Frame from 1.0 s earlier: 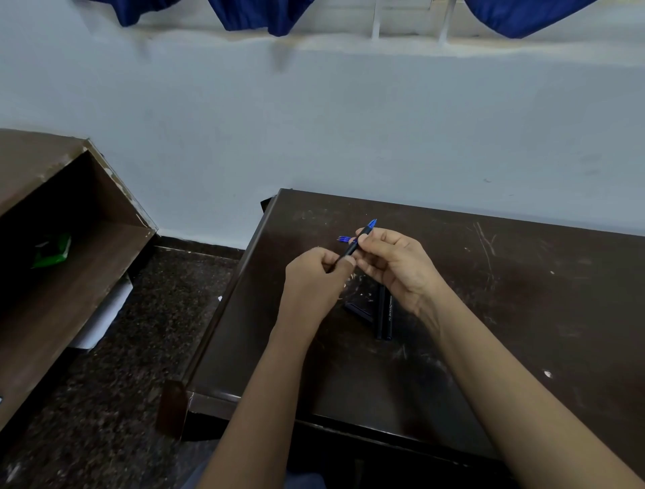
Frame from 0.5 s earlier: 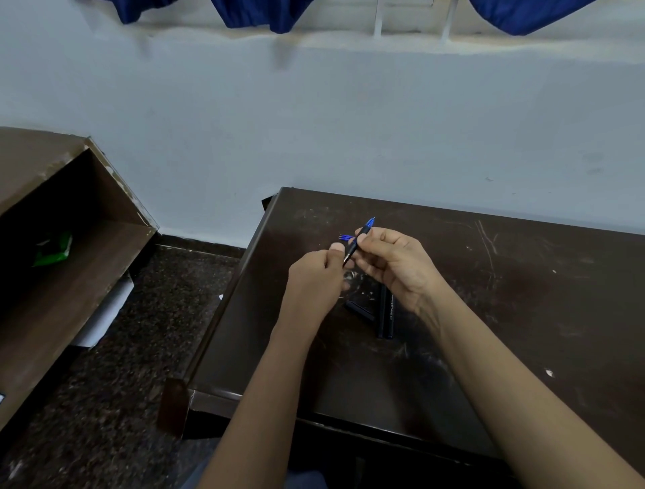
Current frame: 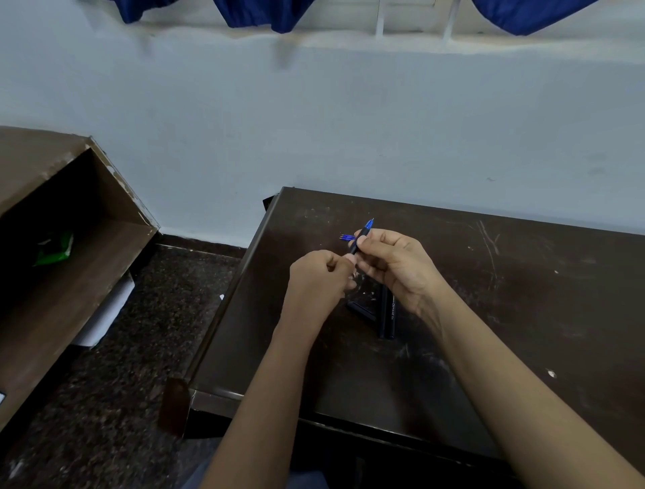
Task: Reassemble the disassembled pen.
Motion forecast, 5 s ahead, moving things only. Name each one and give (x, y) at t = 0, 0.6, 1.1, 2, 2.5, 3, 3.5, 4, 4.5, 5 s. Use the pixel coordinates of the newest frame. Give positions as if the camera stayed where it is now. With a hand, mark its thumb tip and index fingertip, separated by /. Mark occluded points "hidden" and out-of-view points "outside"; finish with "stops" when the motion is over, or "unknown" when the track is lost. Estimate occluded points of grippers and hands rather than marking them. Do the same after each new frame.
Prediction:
black pen with blue tip: (354, 249) (353, 251) (358, 254) (344, 254) (340, 252) (349, 255) (349, 256) (352, 258) (349, 271) (373, 285)
black pen cap with blue clip: (361, 311) (361, 311) (361, 311) (361, 311) (377, 267) (393, 223) (365, 234) (368, 239) (362, 253) (379, 271)
left hand: (348, 251)/(352, 268) (345, 249)/(358, 269) (355, 259)/(376, 272) (335, 256)/(344, 262) (335, 255)/(338, 258) (343, 256)/(350, 260) (345, 253)/(352, 261) (349, 259)/(356, 267) (357, 276)/(351, 271) (375, 287)/(365, 280)
right hand: (355, 240)/(356, 243) (354, 241)/(353, 243) (366, 236)/(350, 221) (354, 246)/(351, 243) (354, 304)/(346, 291) (394, 224)/(400, 211) (356, 242)/(369, 219) (356, 249)/(371, 226) (405, 265)/(405, 238) (390, 296)/(403, 268)

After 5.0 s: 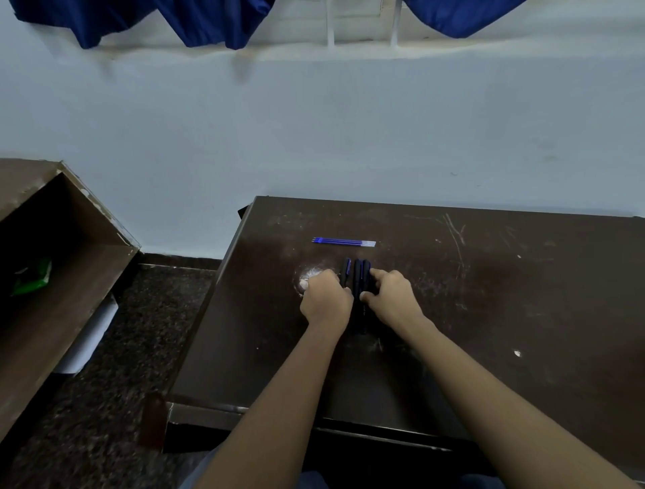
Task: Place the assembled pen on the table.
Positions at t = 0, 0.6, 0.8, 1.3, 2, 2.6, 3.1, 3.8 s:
black pen with blue tip: (346, 284) (352, 286) (348, 286) (324, 285) (322, 269) (320, 284) (319, 297) (319, 297)
black pen cap with blue clip: (348, 269) (352, 268) (346, 269) (323, 270) (320, 266) (321, 269) stops
pair of black capped pens: (361, 292) (362, 285) (356, 285) (331, 285) (331, 291) (333, 317) (331, 297) (331, 297)
bunch of blue pen refills: (344, 242) (344, 242) (344, 242) (344, 242) (341, 243) (351, 249) (382, 296) (390, 294)
left hand: (346, 286)/(337, 280) (350, 289)/(344, 265) (346, 291)/(338, 266) (322, 291)/(315, 269) (316, 270)/(308, 258) (337, 268)/(340, 267) (372, 299)/(372, 284) (377, 300)/(383, 283)
right hand: (361, 294)/(373, 265) (360, 293)/(372, 263) (354, 293)/(366, 264) (329, 293)/(342, 264) (369, 257)/(367, 240) (381, 255)/(371, 252) (395, 313)/(395, 307) (397, 309)/(395, 297)

